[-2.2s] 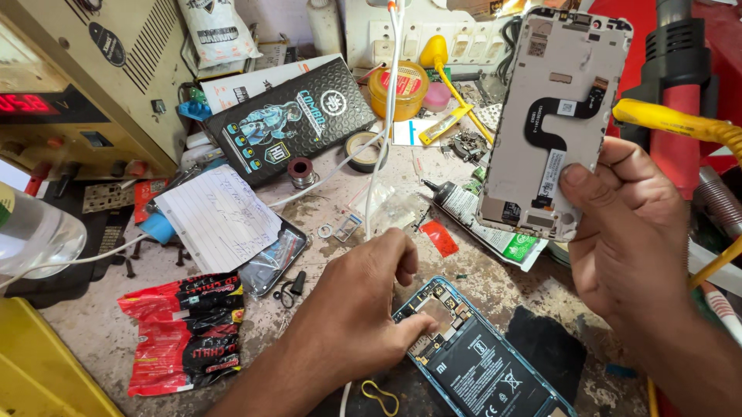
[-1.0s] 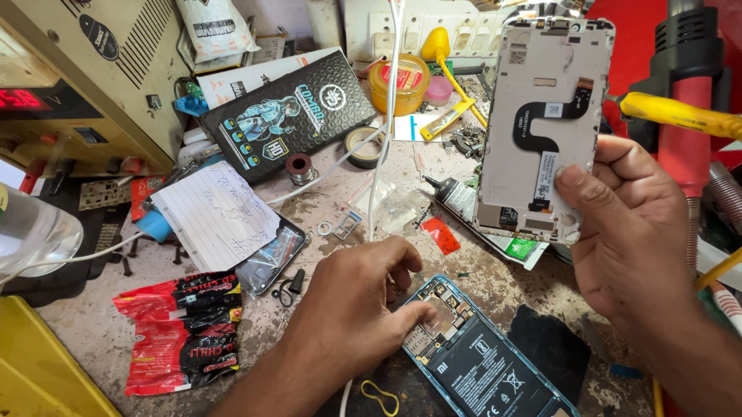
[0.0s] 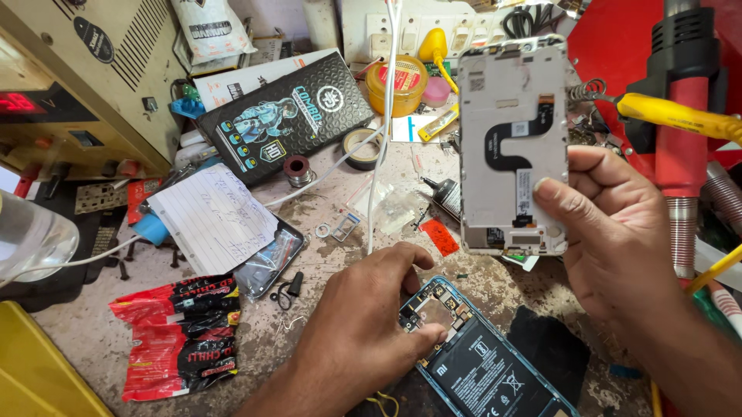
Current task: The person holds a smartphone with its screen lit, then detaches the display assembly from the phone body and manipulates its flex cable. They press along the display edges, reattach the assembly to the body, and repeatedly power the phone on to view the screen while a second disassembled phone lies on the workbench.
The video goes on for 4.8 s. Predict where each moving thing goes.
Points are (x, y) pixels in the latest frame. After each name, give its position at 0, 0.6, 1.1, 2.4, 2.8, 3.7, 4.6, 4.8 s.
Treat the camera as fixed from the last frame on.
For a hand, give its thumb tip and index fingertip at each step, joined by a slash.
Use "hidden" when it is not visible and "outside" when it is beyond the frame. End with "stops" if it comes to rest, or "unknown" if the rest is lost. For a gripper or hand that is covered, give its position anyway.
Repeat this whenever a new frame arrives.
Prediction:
white phone display assembly with black flex cable: (514, 146) (484, 160) (463, 185) (464, 211) (548, 138) (450, 222) (443, 239) (443, 239)
left hand: (444, 334)/(428, 268) (441, 335)/(429, 276) (421, 249)/(426, 227) (425, 257)/(433, 242) (420, 259)/(422, 237) (382, 212)/(401, 207) (403, 226)/(397, 218) (405, 229)/(398, 211)
right hand: (547, 187)/(549, 159) (522, 206)/(518, 172) (509, 228)/(505, 193) (503, 235)/(485, 201) (566, 172)/(555, 150) (494, 249)/(477, 218) (491, 268)/(474, 230) (491, 266)/(476, 229)

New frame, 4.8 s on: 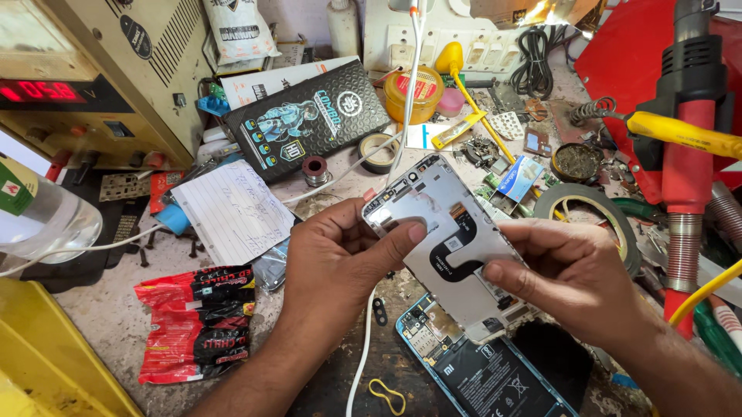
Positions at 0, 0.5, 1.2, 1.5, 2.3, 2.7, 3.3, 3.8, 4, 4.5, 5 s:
white phone display assembly with black flex cable: (452, 244) (520, 186) (527, 179) (528, 179) (502, 190) (466, 216) (548, 152) (551, 166) (537, 216) (573, 349) (518, 341)
left hand: (416, 233)/(409, 215) (419, 282)/(421, 248) (404, 305)/(414, 256) (406, 302)/(421, 253) (395, 256)/(388, 227) (414, 231)/(410, 210) (384, 211)/(383, 233) (356, 170)/(338, 208) (302, 159)/(243, 112) (377, 208)/(369, 189) (471, 298)/(481, 278)
right hand: (498, 274)/(483, 237) (565, 205)/(554, 176) (567, 195)/(558, 167) (568, 192)/(560, 165) (543, 208)/(528, 180) (515, 239)/(507, 206) (592, 177)/(582, 152) (574, 179)/(566, 146) (540, 271)/(537, 202) (598, 362)/(588, 328) (541, 375)/(546, 342)

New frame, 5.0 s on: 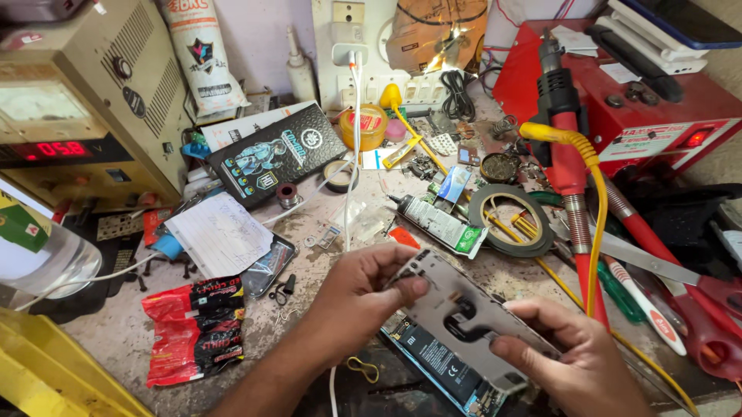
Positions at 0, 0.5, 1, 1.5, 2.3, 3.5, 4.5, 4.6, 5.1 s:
white phone display assembly with black flex cable: (475, 321) (482, 301) (458, 299) (454, 308) (448, 318) (441, 316) (456, 387) (455, 388) (481, 397)
left hand: (429, 286)/(437, 270) (439, 312)/(436, 249) (423, 293)/(425, 263) (419, 288)/(422, 270) (418, 296)/(420, 278) (413, 294)/(415, 277) (477, 377)/(460, 350) (480, 368)/(465, 346) (478, 356)/(466, 351)
right hand: (501, 349)/(502, 321) (525, 326)/(516, 306) (533, 315)/(535, 284) (542, 301)/(537, 291) (557, 312)/(530, 311) (546, 318)/(521, 314) (483, 385)/(486, 359) (483, 391)/(480, 359) (471, 401)/(481, 364)

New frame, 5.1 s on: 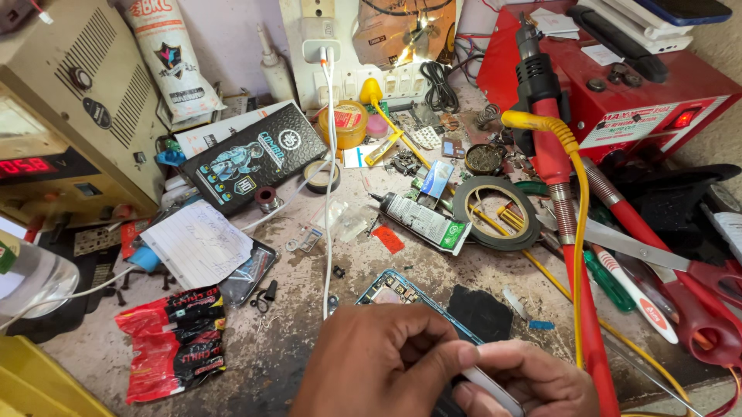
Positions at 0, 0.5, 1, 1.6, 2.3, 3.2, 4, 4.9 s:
white phone display assembly with black flex cable: (473, 394) (456, 392) (463, 388) (462, 390) (470, 392) (461, 381) (460, 387) (452, 390)
left hand: (463, 355)/(453, 350) (438, 346)/(448, 345) (447, 339)/(442, 343) (444, 346)/(451, 358) (438, 314)/(426, 346) (441, 325)/(437, 328) (441, 337)/(438, 319) (463, 376)/(450, 364)
right hand: (466, 396)/(475, 358) (479, 389)/(477, 361) (475, 383)/(478, 353) (487, 383)/(484, 357) (488, 390)/(485, 364) (492, 391)/(492, 357) (506, 370)/(503, 360) (502, 382)/(496, 366)

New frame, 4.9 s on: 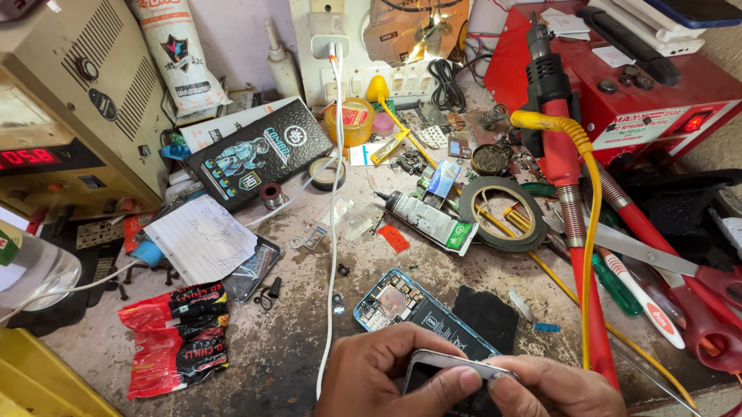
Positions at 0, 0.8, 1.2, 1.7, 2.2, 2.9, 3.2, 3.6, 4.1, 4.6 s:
white phone display assembly with black flex cable: (454, 392) (447, 393) (443, 393) (439, 393) (436, 391) (427, 381) (436, 390) (444, 396) (465, 404) (472, 401)
left hand: (467, 377)/(453, 365) (461, 384)/(445, 369) (457, 385)/(442, 367) (454, 387)/(437, 367) (452, 385)/(439, 367) (436, 360)/(422, 344) (449, 369)/(428, 360) (466, 381)/(441, 369) (458, 383)/(453, 385) (470, 390)/(445, 384)
right hand: (505, 384)/(498, 368) (522, 381)/(493, 381) (518, 391)/(490, 379) (515, 395)/(482, 379) (522, 398)/(482, 380) (505, 375)/(467, 357) (495, 370)/(482, 357) (487, 402)/(477, 367) outside/(497, 390) outside/(498, 388)

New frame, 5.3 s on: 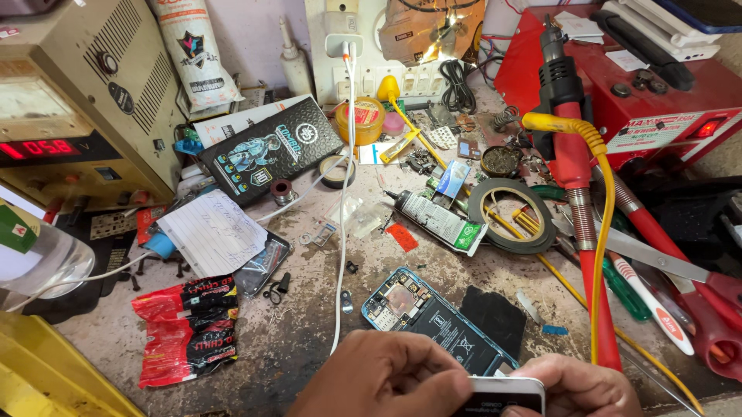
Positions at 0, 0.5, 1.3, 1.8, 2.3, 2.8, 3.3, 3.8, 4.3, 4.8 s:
white phone display assembly with black flex cable: (496, 400) (490, 397) (496, 402) (490, 402) (493, 398) (457, 406) outside stops
left hand: (449, 384)/(445, 396) (453, 387)/(455, 375) (478, 407)/(466, 374) (471, 382)/(465, 381) (465, 399)/(471, 364) outside/(458, 393) outside outside outside outside
right hand: (521, 412)/(517, 384) (518, 404)/(520, 376) (555, 415)/(537, 387) unknown

